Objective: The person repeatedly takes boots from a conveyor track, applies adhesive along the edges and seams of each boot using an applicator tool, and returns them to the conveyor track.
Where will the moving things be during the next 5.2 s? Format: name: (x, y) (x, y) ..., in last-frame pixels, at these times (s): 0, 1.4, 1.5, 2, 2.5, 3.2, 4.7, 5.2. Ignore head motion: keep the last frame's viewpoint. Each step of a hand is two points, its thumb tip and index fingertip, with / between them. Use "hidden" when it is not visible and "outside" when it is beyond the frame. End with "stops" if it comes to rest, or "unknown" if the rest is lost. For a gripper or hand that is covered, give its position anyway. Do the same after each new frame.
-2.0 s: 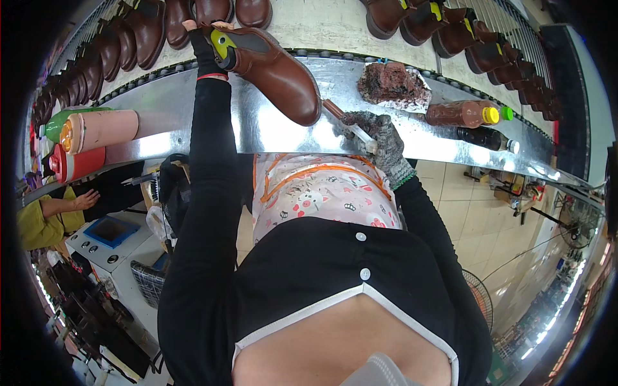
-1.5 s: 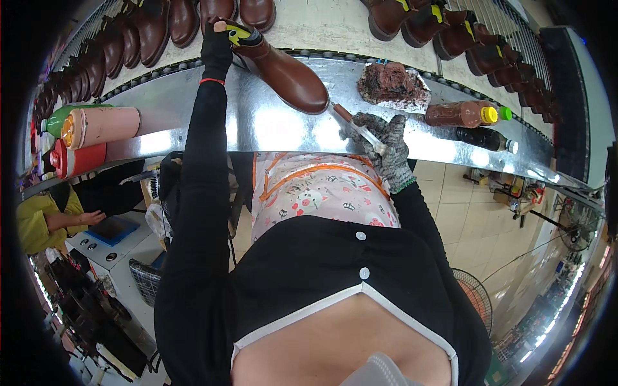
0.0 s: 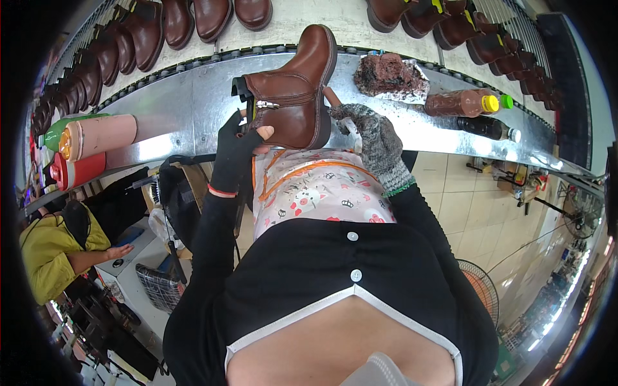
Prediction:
brown leather ankle boot: (293, 95) (308, 84) (307, 81) (311, 5) outside outside stops
brown leather ankle boot: (254, 13) (254, 13) (254, 13) (254, 13) (254, 13) outside (264, 99) (279, 95)
syringe applicator with brown adhesive: (343, 114) (378, 151) (379, 153) (397, 122) (390, 121) (393, 123) (388, 121) (386, 121)
left hand: (270, 128)/(260, 112) (293, 103)/(298, 92) (287, 98)/(293, 88) (305, 13)/(302, 8) outside outside outside (297, 9)/(314, 43)
right hand: (351, 123)/(339, 114) (386, 179)/(380, 161) (387, 183)/(382, 162) (384, 133)/(395, 113) (375, 129)/(382, 120) (377, 133)/(381, 122) (375, 128)/(382, 117) (382, 126)/(389, 112)

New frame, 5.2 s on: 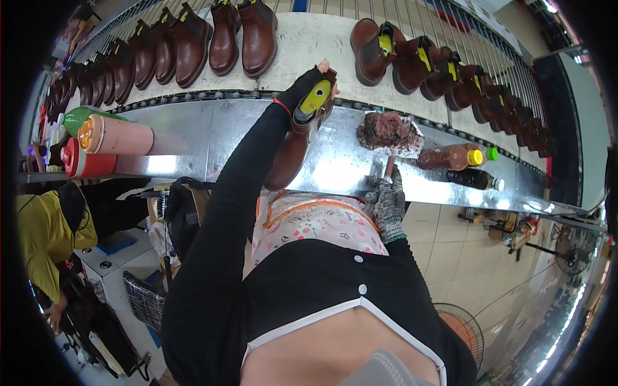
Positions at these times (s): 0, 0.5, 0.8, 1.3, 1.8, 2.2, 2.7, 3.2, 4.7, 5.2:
brown leather ankle boot: (297, 138) (298, 131) (300, 138) (301, 137) (308, 140) (307, 140) (284, 119) (277, 116) (277, 114) (287, 115)
syringe applicator with brown adhesive: (388, 172) (395, 170) (398, 165) (386, 158) (373, 159) (376, 150) (337, 128) (321, 133) (343, 174) (358, 169)
left hand: (324, 61)/(334, 95) (251, 69)/(283, 115) (246, 87)/(281, 132) (246, 81)/(283, 128) (257, 90)/(291, 137) (261, 87)/(292, 133) (227, 62)/(255, 95) (220, 54)/(248, 83) (216, 60)/(249, 67) (234, 60)/(246, 65)
right hand: (385, 176)/(392, 164) (390, 176)/(403, 164) (395, 175)/(406, 164) (384, 192)/(387, 161) (377, 193)/(369, 163) (389, 184)/(380, 153) (347, 157)/(337, 134) (335, 153)/(322, 137) (363, 177)/(341, 175) (398, 159)/(357, 162)

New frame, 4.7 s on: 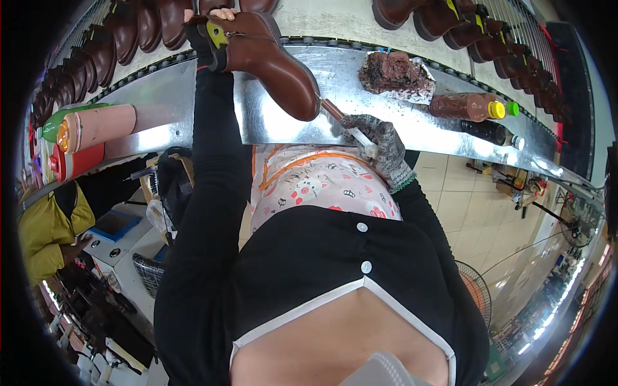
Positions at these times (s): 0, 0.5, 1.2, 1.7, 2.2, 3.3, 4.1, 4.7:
brown leather ankle boot: (266, 63) (278, 64) (283, 82) (302, 97) (315, 99) (323, 75) outside outside
brown leather ankle boot: (259, 5) (259, 5) (259, 5) (259, 5) (259, 5) (259, 5) (259, 5) outside
syringe applicator with brown adhesive: (347, 124) (364, 117) (369, 101) (367, 103) (372, 131) (407, 156) (390, 115) (390, 124)
left hand: (186, 19)/(226, 18) (207, 14)/(224, 16) (234, 59)/(212, 68) (279, 118)/(254, 87) (305, 134)/(300, 115) (288, 81)/(298, 74) outside outside
right hand: (370, 128)/(344, 124) (409, 107)/(362, 109) (386, 107)/(368, 99) (374, 107)/(362, 97) (392, 132)/(369, 128) (446, 182)/(413, 145) (396, 118)/(382, 110) (389, 123)/(382, 117)

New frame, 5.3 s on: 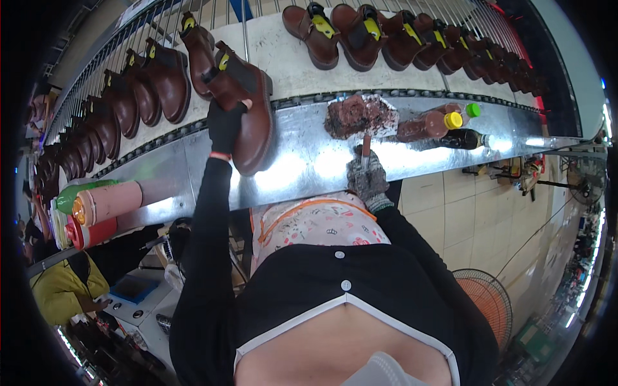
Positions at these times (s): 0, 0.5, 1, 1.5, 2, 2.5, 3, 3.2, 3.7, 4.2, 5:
brown leather ankle boot: (245, 111) (264, 145) (266, 146) (261, 150) (272, 158) (278, 157) (276, 157) (268, 156) (238, 138) (242, 133) (252, 128)
syringe applicator with brown adhesive: (365, 153) (365, 161) (362, 164) (359, 149) (365, 147) (349, 164) (350, 164) (342, 161) (309, 159) (318, 164) (331, 162)
left hand: (248, 104)/(228, 101) (226, 117)/(235, 104) (234, 75)/(263, 94) (173, 184)/(240, 158) (189, 199)/(252, 173) (198, 202)/(257, 177) (194, 200)/(257, 175) (176, 183)/(242, 163) (148, 131)/(198, 126) (150, 115)/(186, 106) (184, 98)/(192, 95)
right hand: (369, 154)/(359, 150) (356, 168)/(366, 147) (356, 173)/(367, 151) (360, 166)/(361, 154) (378, 177)/(370, 153) (379, 224)/(357, 167) (397, 200)/(357, 167) (379, 194)/(345, 166) (323, 175)/(310, 159) (327, 175)/(315, 163) (370, 140)/(331, 152)

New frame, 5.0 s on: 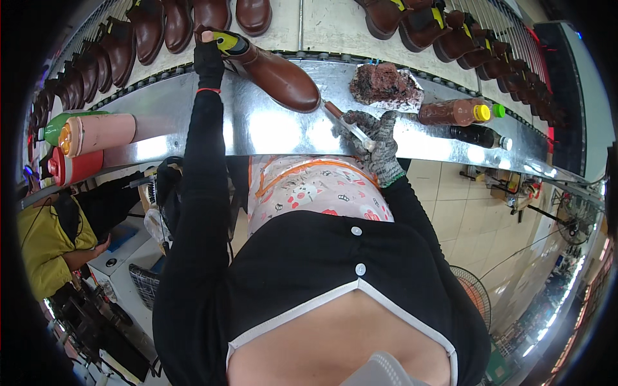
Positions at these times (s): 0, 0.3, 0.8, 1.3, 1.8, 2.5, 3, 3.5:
brown leather ankle boot: (271, 74) (269, 75) (285, 89) (293, 100) (299, 97) (301, 88) (257, 84) (255, 93)
syringe applicator with brown adhesive: (349, 125) (359, 118) (357, 104) (340, 115) (361, 135) (367, 162) (402, 118) (396, 123)
left hand: (207, 31)/(214, 31) (210, 42)/(204, 41) (261, 92)/(226, 88) (270, 136)/(256, 119) (289, 136)/(276, 116) (285, 112)/(282, 105) (199, 74)/(206, 84) (179, 74)/(186, 74)
right hand: (394, 112)/(351, 116) (407, 106)/(362, 106) (367, 104)/(353, 99) (356, 116)/(335, 112) (411, 114)/(359, 129) (379, 187)/(367, 168) (399, 138)/(408, 114) (382, 134)/(400, 114)

